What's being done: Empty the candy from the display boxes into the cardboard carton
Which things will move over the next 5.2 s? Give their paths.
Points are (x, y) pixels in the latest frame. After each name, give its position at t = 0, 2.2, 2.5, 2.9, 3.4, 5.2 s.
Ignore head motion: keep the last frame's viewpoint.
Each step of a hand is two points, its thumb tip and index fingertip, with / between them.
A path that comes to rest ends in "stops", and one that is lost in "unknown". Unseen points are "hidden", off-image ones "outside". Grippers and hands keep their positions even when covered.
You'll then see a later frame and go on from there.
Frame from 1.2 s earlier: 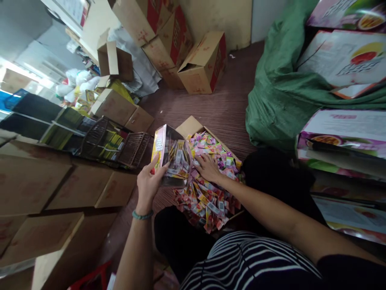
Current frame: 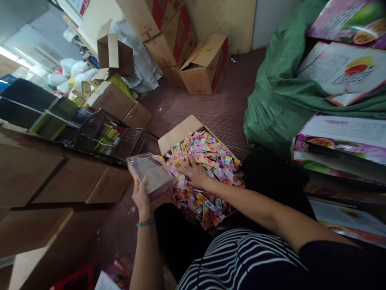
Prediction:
pink and yellow display box: (151, 176) outside hidden hidden hidden hidden
open cardboard carton of candy: (200, 176) (207, 172) (207, 172) (205, 170) (191, 164) (195, 164)
left hand: (146, 179)/(139, 174) (177, 214)/(178, 216) (185, 213)/(183, 213) (179, 208)/(181, 209) (163, 177)/(152, 180) (175, 147)/(171, 145)
right hand: (187, 182)/(178, 169) (314, 211)/(309, 180) (218, 197)/(221, 181) (213, 188)/(216, 175) (201, 181)/(201, 167) (180, 144)/(180, 137)

